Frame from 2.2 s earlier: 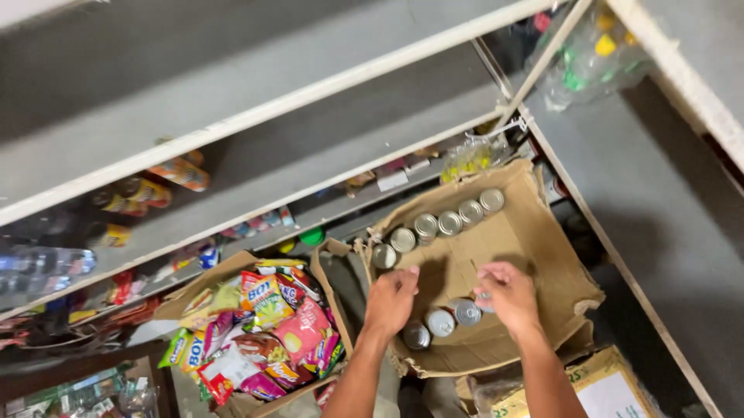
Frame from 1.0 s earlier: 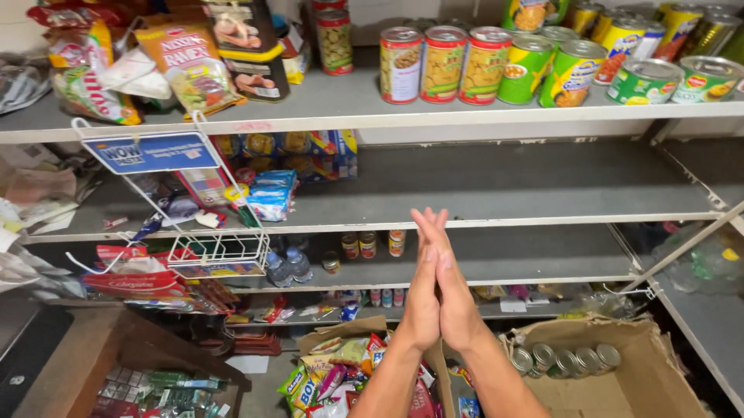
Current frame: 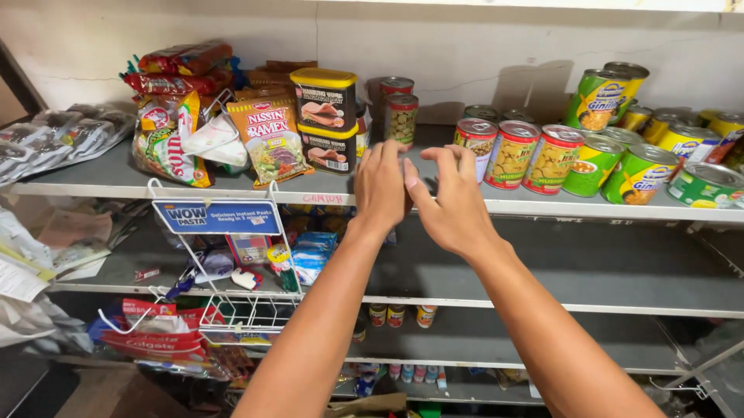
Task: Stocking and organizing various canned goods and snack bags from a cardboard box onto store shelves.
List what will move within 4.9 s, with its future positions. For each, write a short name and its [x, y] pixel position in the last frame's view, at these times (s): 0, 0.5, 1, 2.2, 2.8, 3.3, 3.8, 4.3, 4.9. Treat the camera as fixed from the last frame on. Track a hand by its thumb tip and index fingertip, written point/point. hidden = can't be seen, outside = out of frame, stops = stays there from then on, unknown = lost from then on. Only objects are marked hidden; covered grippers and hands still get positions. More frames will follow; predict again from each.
red and yellow Jolly corn can: [396, 87] [396, 87] hidden [382, 84] [383, 83] [395, 67] [383, 51] [429, 132] outside
left hand: [409, 159]/[405, 151] [429, 158]/[427, 132] [421, 166]/[425, 132] [429, 152]/[427, 114] [428, 152]/[426, 118] [420, 161]/[429, 125] [425, 161]/[424, 133] [427, 148]/[429, 120] unknown
right hand: [413, 182]/[428, 153] [407, 85]/[416, 71] [374, 80]/[410, 61] [372, 94]/[408, 62] [372, 86]/[412, 68] [389, 66]/[419, 46] [370, 68]/[393, 39] [408, 147]/[438, 120] outside

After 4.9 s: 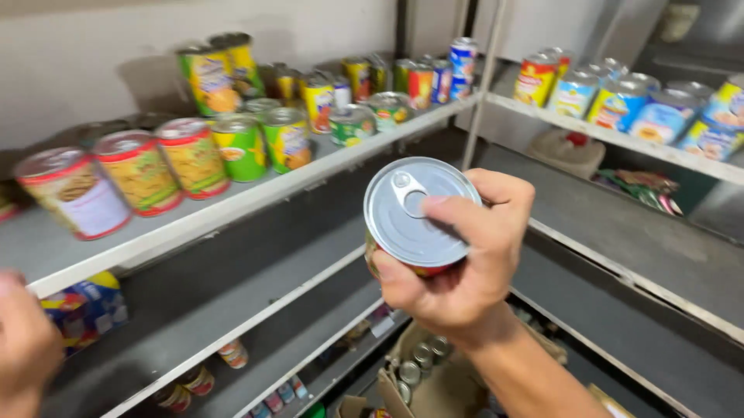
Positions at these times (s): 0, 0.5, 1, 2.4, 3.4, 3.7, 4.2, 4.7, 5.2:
red and yellow Jolly corn can: [418, 223] [635, 314] [647, 304] [539, 355] [524, 387] stops
right hand: [368, 259]/[432, 211] [669, 281]/[628, 249] [674, 283]/[627, 268] [530, 370]/[551, 350] outside outside [520, 403]/[510, 415] [519, 399]/[512, 402] outside

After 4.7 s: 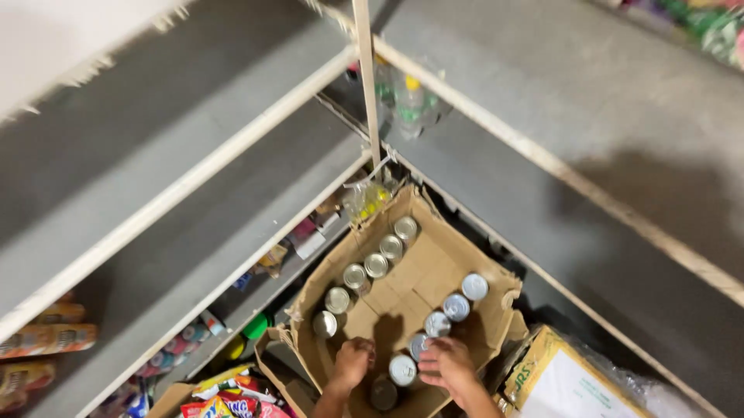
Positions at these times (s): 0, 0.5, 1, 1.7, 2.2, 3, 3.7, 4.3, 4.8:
left hand: [369, 345]/[375, 350] [367, 403]/[369, 408] [365, 351]/[372, 356] outside unknown
right hand: [432, 347]/[427, 345] [426, 402]/[418, 398] [407, 324]/[414, 343] outside/[15, 407] unknown

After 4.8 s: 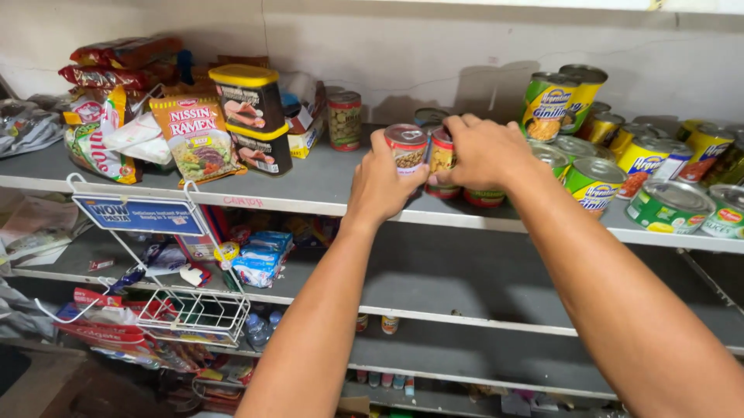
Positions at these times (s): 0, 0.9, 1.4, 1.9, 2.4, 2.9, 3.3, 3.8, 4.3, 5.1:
red-lidded mushroom can with white label panel: [407, 153] [397, 149] [533, 283] outside outside outside outside outside outside hidden
red-lidded Jolly mushroom can: [443, 165] [584, 235] outside outside outside outside outside outside outside outside
left hand: [428, 168]/[391, 136] [419, 158]/[366, 136] [577, 332]/[527, 266] outside outside outside outside outside outside outside
right hand: [435, 186]/[449, 124] [526, 269]/[583, 194] outside outside outside outside outside outside outside outside

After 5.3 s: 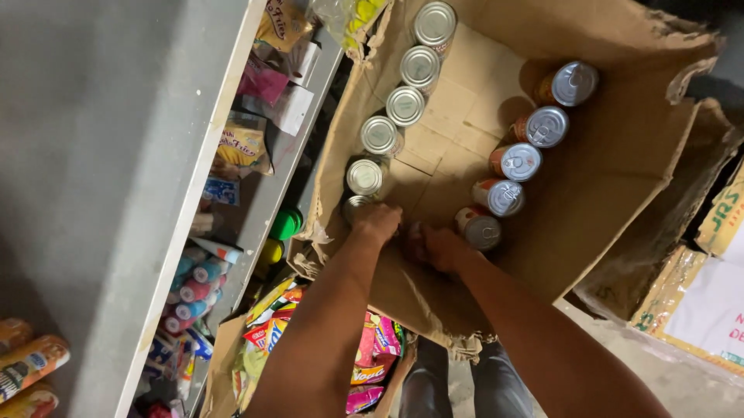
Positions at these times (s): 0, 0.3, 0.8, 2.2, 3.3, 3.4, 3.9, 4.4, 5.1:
red-lidded Jolly mushroom can: [416, 242] [411, 240] hidden [392, 214] [380, 227] stops
open cardboard box of cans: [498, 160] [498, 160] [498, 160] [498, 160] [498, 160] [498, 160] [472, 175] [462, 191] [462, 191]
left hand: [391, 217]/[390, 223] [388, 216]/[391, 219] [418, 235]/[405, 235] [388, 245]/[391, 229] [400, 244]/[401, 231] [395, 285]/[387, 273] [385, 312]/[364, 303] [362, 309]/[345, 310] [281, 178]/[304, 186]
right hand: [417, 252]/[421, 233] [414, 247]/[408, 236] [413, 244]/[420, 234] [408, 211]/[403, 203] [423, 211]/[421, 191] [433, 199]/[430, 185] [549, 74]/[578, 16] [553, 98]/[579, 43] [410, 192]/[405, 204]

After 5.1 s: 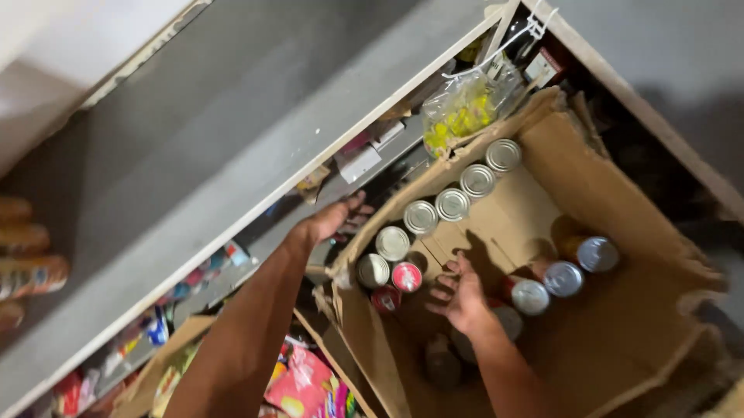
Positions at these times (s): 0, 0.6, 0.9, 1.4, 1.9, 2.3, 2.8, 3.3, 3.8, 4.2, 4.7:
open cardboard box of cans: [511, 273] [510, 235] [510, 234] [509, 271] [509, 271] [509, 271] [509, 271] hidden hidden hidden hidden
left hand: [360, 192]/[370, 206] [396, 175]/[413, 199] [401, 178]/[410, 212] [368, 197]/[369, 205] [310, 337]/[327, 372] outside unknown
right hand: [457, 254]/[444, 262] [448, 218]/[427, 213] [442, 220]/[415, 215] [467, 238]/[461, 236] [465, 311]/[448, 308] [322, 363]/[312, 351] unknown

